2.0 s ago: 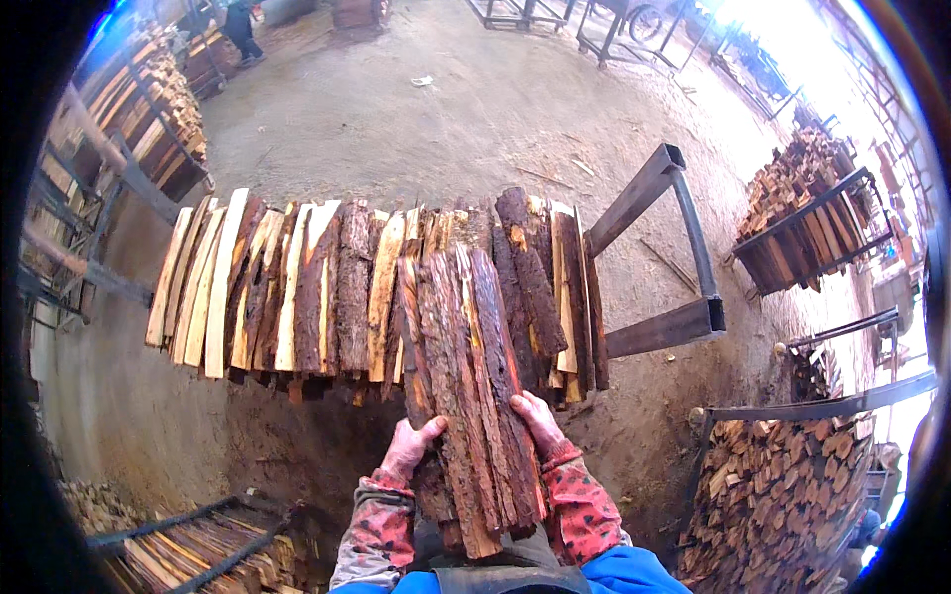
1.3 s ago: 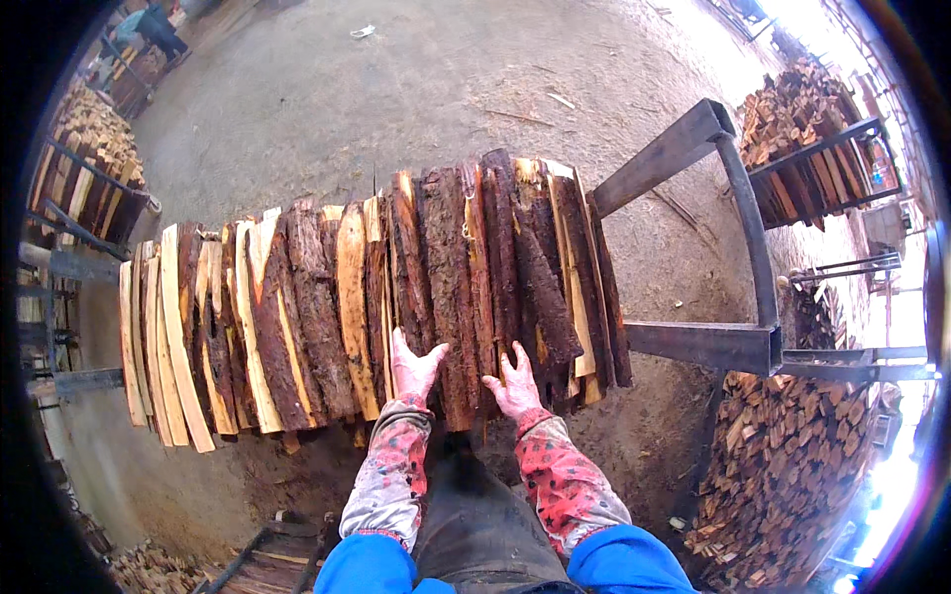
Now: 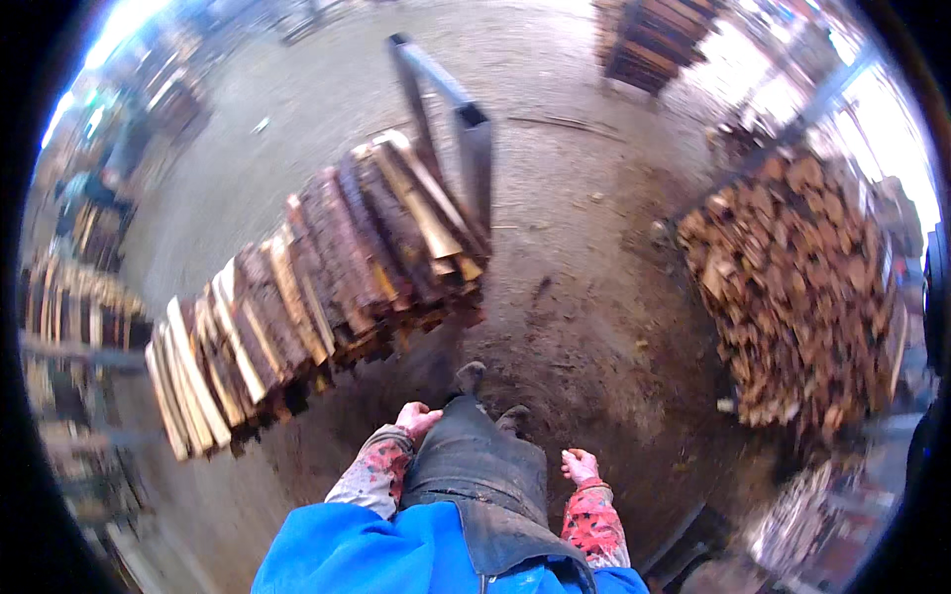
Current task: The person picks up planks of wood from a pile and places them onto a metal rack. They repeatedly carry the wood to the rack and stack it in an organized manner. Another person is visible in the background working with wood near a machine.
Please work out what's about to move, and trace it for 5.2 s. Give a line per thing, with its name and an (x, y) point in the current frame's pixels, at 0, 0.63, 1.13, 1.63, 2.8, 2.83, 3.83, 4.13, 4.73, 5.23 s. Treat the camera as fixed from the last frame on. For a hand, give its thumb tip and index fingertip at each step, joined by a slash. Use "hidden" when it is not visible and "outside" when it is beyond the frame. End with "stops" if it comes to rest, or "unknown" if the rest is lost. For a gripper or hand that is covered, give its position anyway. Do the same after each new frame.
left hand: (436, 413)/(426, 415) (469, 331)/(458, 331) (561, 364)/(551, 362) (586, 358)/(574, 359) (681, 409)/(678, 405) (683, 410)/(680, 406) (751, 517)/(750, 513) (740, 551)/(738, 548) (727, 570)/(733, 562) (731, 570)/(737, 565)
right hand: (561, 452)/(565, 450) (531, 467)/(524, 472) (537, 474)/(529, 476) (556, 468)/(547, 468) (648, 521)/(641, 518) (652, 523)/(644, 520) (690, 588)/(685, 592) outside outside outside

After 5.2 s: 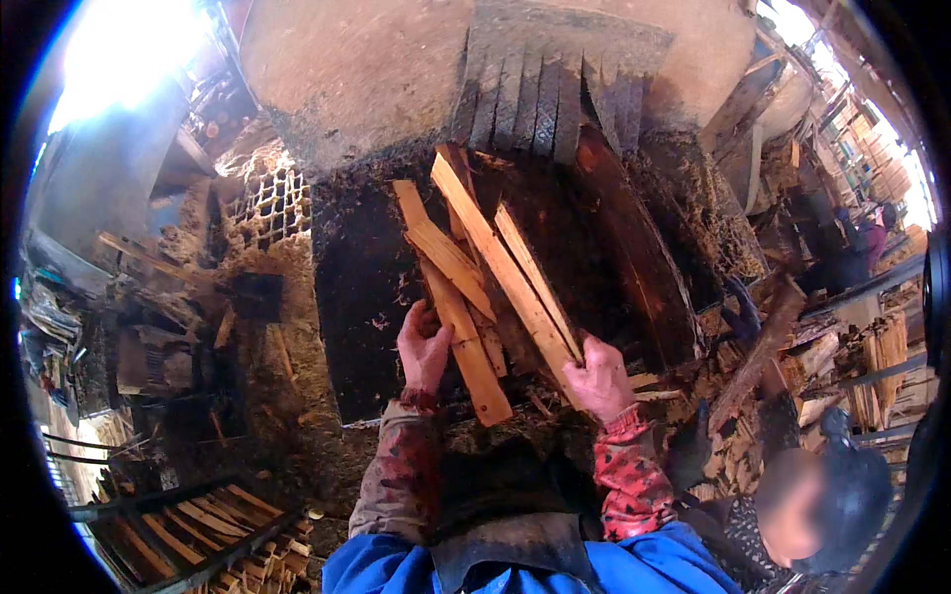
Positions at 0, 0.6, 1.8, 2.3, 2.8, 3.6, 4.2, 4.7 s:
wide pale plank: (535, 282) (485, 280) (476, 286) (464, 288) (446, 290) (453, 279) (432, 259) (439, 273)
long reddish bark-edged plank: (505, 275) (446, 282) (441, 302) (433, 300) (415, 298) (427, 294) hidden hidden
long narrow pale plank: hidden hidden (540, 311) (525, 314) (501, 302) (495, 270) stops
tapered pale wood strip: hidden hidden hidden hidden hidden (446, 237) (424, 259) (406, 245)
left hand: (450, 325)/(428, 301) (457, 314)/(444, 300) (463, 312)/(443, 297) (454, 313)/(441, 299) (444, 315)/(433, 299) (434, 287)/(410, 273) (433, 292)/(414, 273) (438, 295)/(416, 277)
right hand: (571, 359)/(575, 336) (511, 351)/(530, 355) (620, 439)/(634, 429) (599, 413)/(594, 407) (534, 400)/(546, 395) (541, 419)/(556, 406) (429, 280)/(432, 248) (399, 261)/(409, 237)

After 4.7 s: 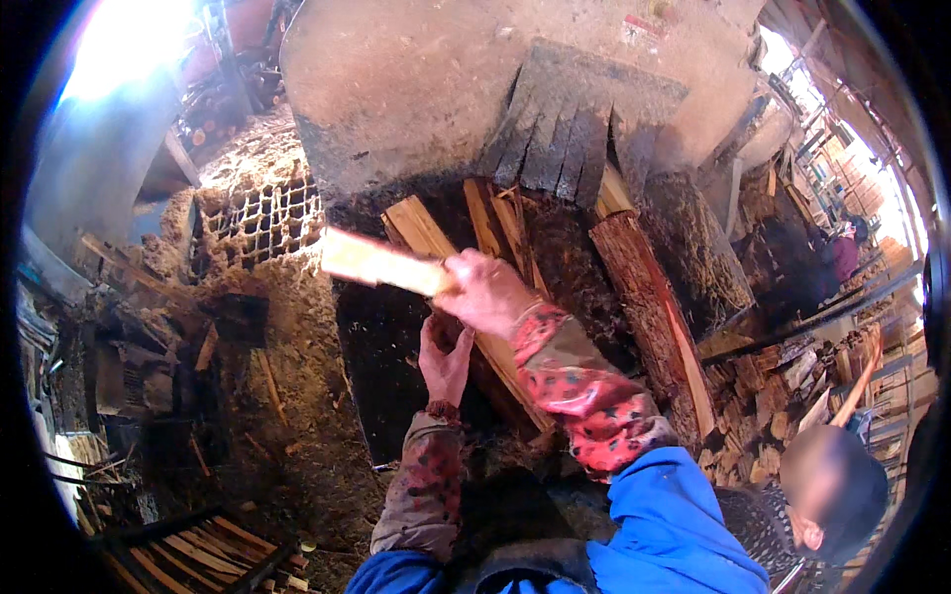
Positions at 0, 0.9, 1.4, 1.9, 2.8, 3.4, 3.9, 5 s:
wide pale plank: (468, 309) (476, 315) (473, 314) (471, 312) (420, 361) (419, 357) (411, 333) (405, 322)
long reddish bark-edged plank: hidden (447, 322) (445, 322) (445, 317) (396, 351) (396, 351) (397, 350) hidden
long narrow pale plank: (528, 267) (528, 267) (528, 267) (528, 267) (489, 421) (493, 425) hidden (499, 429)
tapered pale wood strip: (438, 279) (494, 269) (494, 269) (505, 279) (432, 323) (433, 339) (444, 278) hidden
pointed orange plank: hidden (484, 241) (508, 244) (510, 267) (452, 334) (463, 345) (481, 359) (479, 356)
brown bark slab: hidden hidden hidden hidden (526, 290) (531, 300) (455, 350) (452, 357)
left hand: (466, 331)/(439, 311) (468, 335)/(437, 317) (469, 336)/(439, 317) (469, 329)/(440, 311) (435, 381)/(400, 357) (435, 378)/(401, 355) (424, 371)/(397, 354) (435, 372)/(403, 353)
right hand: (438, 297)/(447, 272) (508, 272)/(525, 249) (528, 285)/(559, 258) (528, 305)/(541, 295) (505, 365)/(525, 341) (547, 391)/(581, 351) (474, 461)/(508, 416) (580, 342)/(583, 325)

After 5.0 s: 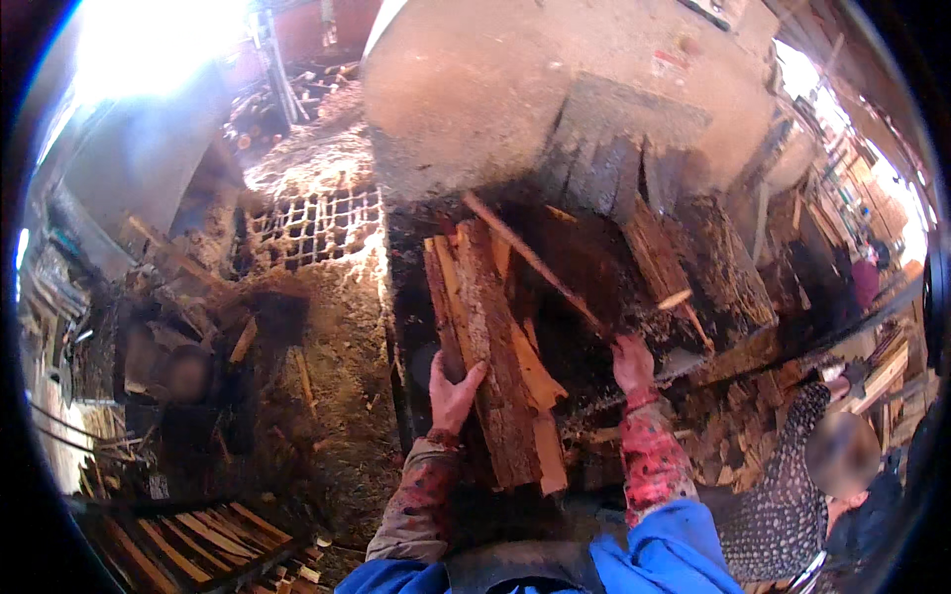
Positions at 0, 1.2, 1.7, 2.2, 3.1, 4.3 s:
long narrow pale plank: (538, 416) hidden hidden (560, 418) (549, 411) hidden
brown bark slab: (495, 353) (486, 354) (479, 347) (481, 358) (482, 362) (473, 363)
thin bark strip: (538, 267) (463, 343) (459, 330) (458, 342) (458, 345) (451, 336)
narrow dark bark slab: hidden hidden hidden (590, 325) (588, 353) (493, 352)
left hand: (479, 365)/(449, 349) (452, 362)/(438, 351) (469, 367)/(440, 351) stops
right hand: (610, 347)/(614, 332) (514, 454)/(534, 419) (495, 457)/(505, 431) (539, 433)/(551, 412) (584, 440)/(607, 413) (528, 452)/(546, 422)

